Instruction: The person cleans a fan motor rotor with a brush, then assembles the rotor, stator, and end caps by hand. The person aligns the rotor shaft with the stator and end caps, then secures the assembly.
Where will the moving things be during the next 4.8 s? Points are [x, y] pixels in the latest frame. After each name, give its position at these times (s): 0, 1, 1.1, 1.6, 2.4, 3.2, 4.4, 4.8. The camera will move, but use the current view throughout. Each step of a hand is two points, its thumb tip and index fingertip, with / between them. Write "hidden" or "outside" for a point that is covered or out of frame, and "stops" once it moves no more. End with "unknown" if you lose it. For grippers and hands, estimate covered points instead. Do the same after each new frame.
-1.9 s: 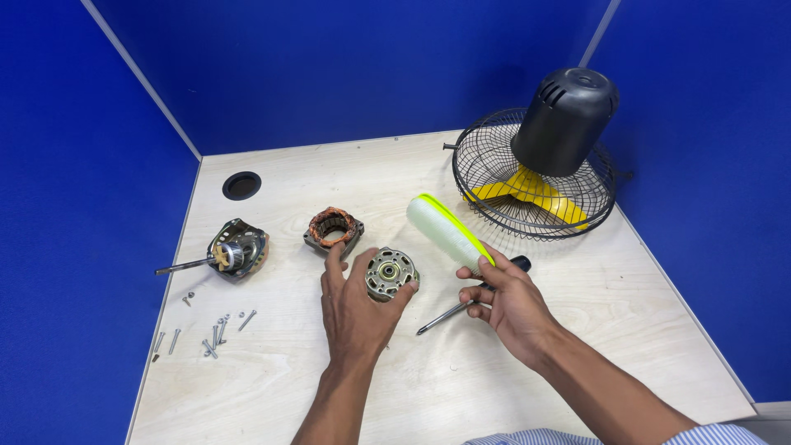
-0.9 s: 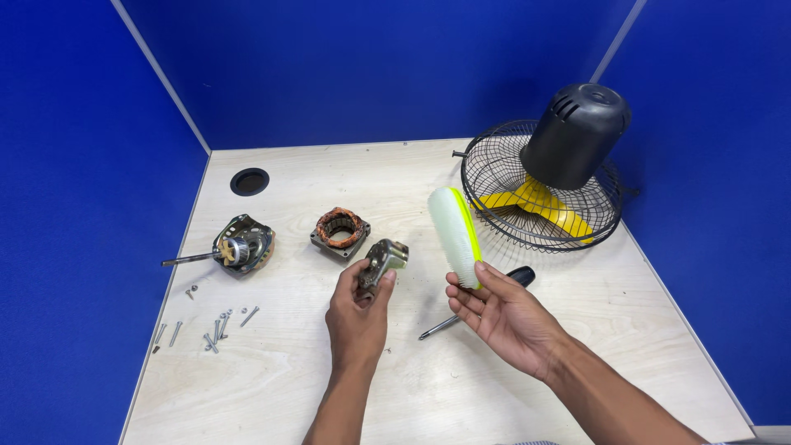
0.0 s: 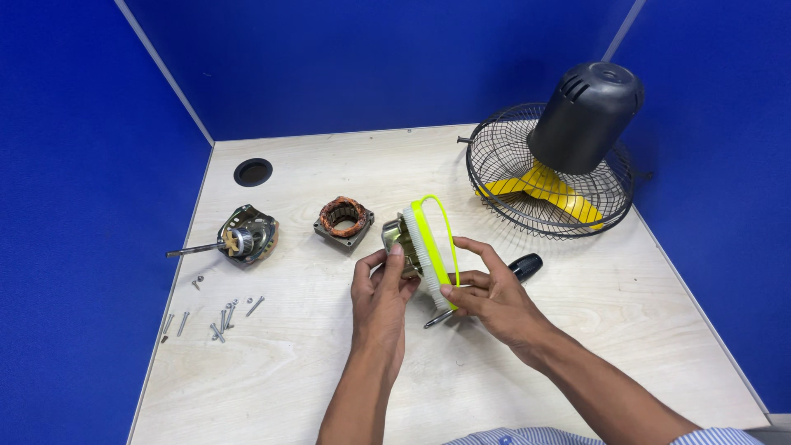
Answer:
neon green scrub brush: [433, 253] [425, 264] [440, 255] [452, 249] [477, 234] [565, 242] [473, 288] [419, 306]
black-handled screwdriver: [492, 286] [492, 286] [492, 286] [492, 286] [492, 286] [591, 290] [282, 365] [250, 363]
perforated metal motor end cap: [399, 245] [345, 233] [339, 237] [305, 265] [309, 272] stops
left hand: [396, 248]/[395, 253] [347, 238]/[339, 238] [342, 246]/[327, 246] [330, 280]/[295, 266] [369, 282]/[331, 254] [521, 298]/[509, 285] [324, 333]/[321, 332] [305, 334]/[302, 333]
right hand: [438, 289]/[455, 244] [441, 285]/[444, 249] [451, 273]/[457, 239] [459, 270]/[471, 238] [483, 265]/[500, 225] [571, 283]/[594, 235] [475, 328]/[483, 285] [426, 349]/[426, 303]

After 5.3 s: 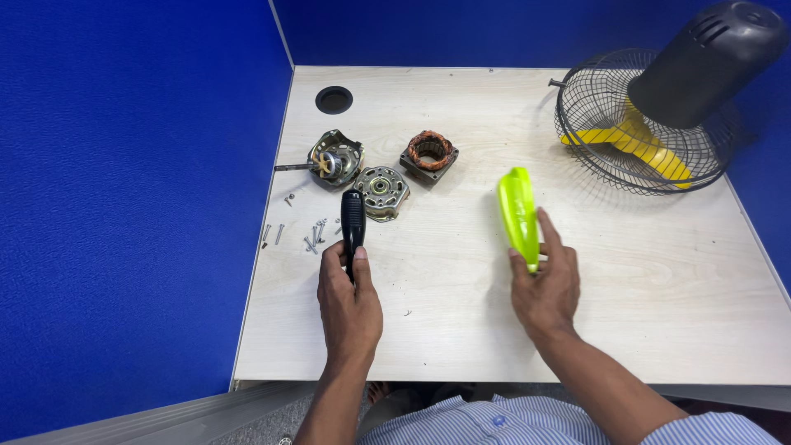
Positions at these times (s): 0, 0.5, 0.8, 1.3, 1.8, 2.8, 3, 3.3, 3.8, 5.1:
neon green scrub brush: [519, 219] [435, 254] [528, 229] [401, 283] [474, 238] [540, 222] [469, 232] [425, 274] [615, 249] [726, 247]
black-handled screwdriver: [352, 246] [362, 243] [355, 243] [351, 246] [341, 249] [359, 241] [368, 232] [376, 228] [437, 224] [500, 219]
left hand: [360, 252]/[356, 254] [370, 246]/[363, 245] [362, 248]/[357, 249] [358, 252]/[354, 249] [350, 256]/[345, 256] [368, 246]/[363, 246] [376, 238]/[369, 238] [384, 233]/[375, 231] [445, 228]/[434, 226] [504, 231]/[493, 227]
right hand: [513, 256]/[538, 214] [455, 292]/[446, 250] [522, 264]/[545, 224] [417, 323]/[405, 276] [476, 280]/[489, 235] [534, 259]/[558, 222] [478, 273]/[481, 230] [446, 306]/[430, 265] [608, 287]/[641, 259] [707, 255]/[762, 232]

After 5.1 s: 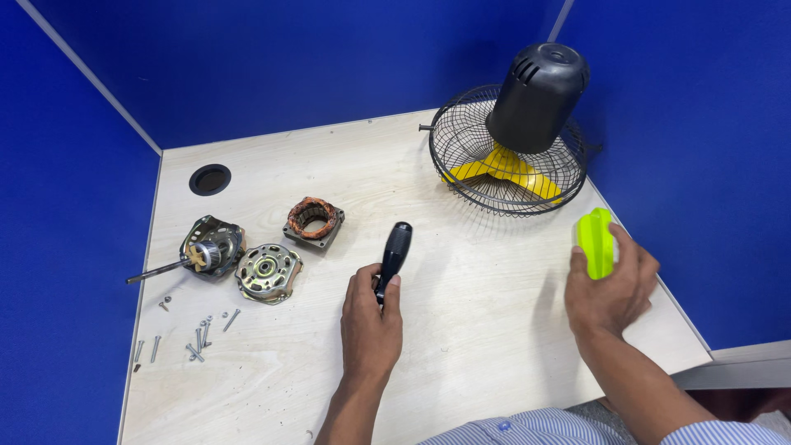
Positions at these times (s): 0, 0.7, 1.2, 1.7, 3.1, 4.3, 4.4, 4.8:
black-handled screwdriver: [387, 274] [455, 271] [526, 251] stops
rotor with shaft in metal housing: [210, 250] [210, 250] [210, 250] [210, 250] [213, 250] [223, 232] [234, 233] [285, 240]
left hand: [394, 284]/[387, 280] [441, 294]/[447, 246] [426, 322]/[417, 291] [370, 303]/[363, 284] [237, 262]/[172, 264] [225, 240]/[204, 257] [235, 239]/[214, 255] [294, 242]/[259, 233]
right hand: [578, 258]/[612, 229] [472, 290]/[468, 263] [531, 273]/[544, 259] [522, 276]/[550, 251] [469, 271]/[480, 244] [456, 267]/[466, 239] [448, 264]/[457, 237] [379, 264]/[381, 239]

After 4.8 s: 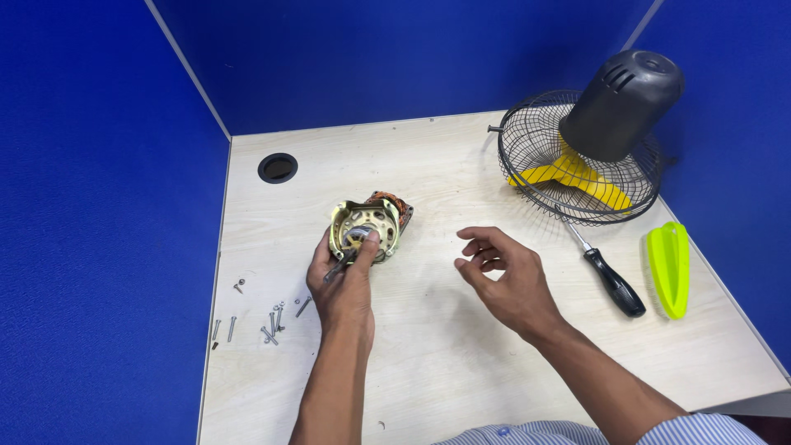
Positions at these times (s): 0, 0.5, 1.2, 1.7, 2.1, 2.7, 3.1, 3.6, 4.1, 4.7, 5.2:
rotor with shaft in metal housing: [363, 232] [405, 251] [412, 254] [369, 258] [359, 259] [365, 270] [398, 274] [417, 266] [418, 261] [425, 262] [429, 267]
copper-wound stator: [391, 209] [391, 209] [391, 209] [391, 209] [387, 213] [432, 255] [449, 259] [473, 266] [496, 225] [469, 232] [454, 243]
left hand: [378, 235]/[337, 223] [424, 262]/[371, 229] [424, 261]/[396, 242] [369, 264]/[351, 247] [357, 266]/[349, 247] [365, 279]/[353, 262] [395, 282]/[379, 262] [404, 272]/[384, 256] [404, 263]/[389, 252] [407, 258]/[399, 247] [402, 256]/[411, 241]
right hand: [458, 264]/[459, 239] [417, 268]/[412, 253] [438, 258]/[431, 234] [425, 251]/[413, 227] [415, 255]/[387, 203] [455, 260]/[440, 264] [436, 296]/[443, 242] [456, 297]/[481, 248] [486, 239]/[515, 204] [459, 250]/[483, 208] [438, 274]/[466, 222]

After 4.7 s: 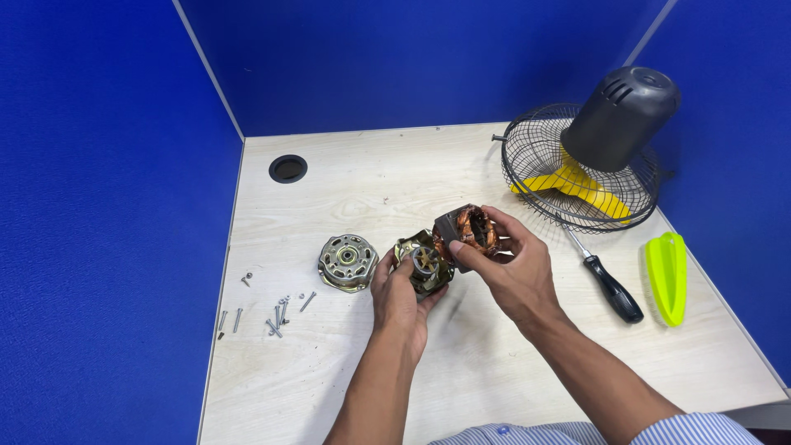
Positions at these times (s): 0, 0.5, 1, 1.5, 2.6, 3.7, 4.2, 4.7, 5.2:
copper-wound stator: [466, 236] [451, 246] [451, 248] [446, 253] [447, 251] [476, 232] [455, 245] stops
left hand: [406, 258]/[398, 248] [401, 256]/[411, 243] [406, 253]/[414, 241] [397, 258]/[414, 245] [425, 239]/[418, 243] [411, 265]/[395, 260] [401, 245]/[417, 244] [407, 240]/[413, 229] [418, 239]/[419, 230]
right hand: [455, 250]/[480, 212] [434, 273]/[464, 225] [433, 277]/[463, 228] [432, 287]/[457, 233] [433, 287]/[457, 228] [465, 244]/[492, 208] [440, 269]/[466, 220] [445, 260]/[472, 225] [448, 259]/[477, 232]

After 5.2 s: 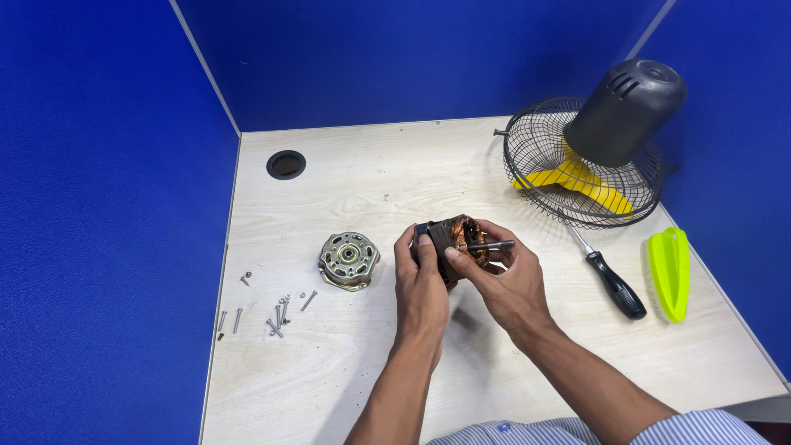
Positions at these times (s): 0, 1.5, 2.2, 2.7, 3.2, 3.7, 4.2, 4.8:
rotor with shaft in metal housing: [430, 251] [434, 256] [432, 259] [428, 259] [436, 263] [433, 267] [422, 273] [416, 275]
copper-wound stator: [455, 246] [435, 237] [431, 242] [421, 243] [444, 250] [447, 253] [454, 252] [484, 233]
left hand: [419, 238]/[420, 228] [412, 220]/[431, 232] [410, 225]/[430, 229] [402, 235]/[427, 234] [394, 233]/[416, 236] [401, 242]/[433, 238] [398, 249]/[416, 242] [417, 262]/[401, 258]
right hand: [450, 257]/[478, 229] [497, 224]/[470, 222] [468, 244]/[452, 238] [473, 233]/[455, 229] [427, 285]/[459, 242] [436, 287]/[454, 241] [431, 278]/[463, 239] [466, 235]/[487, 210]

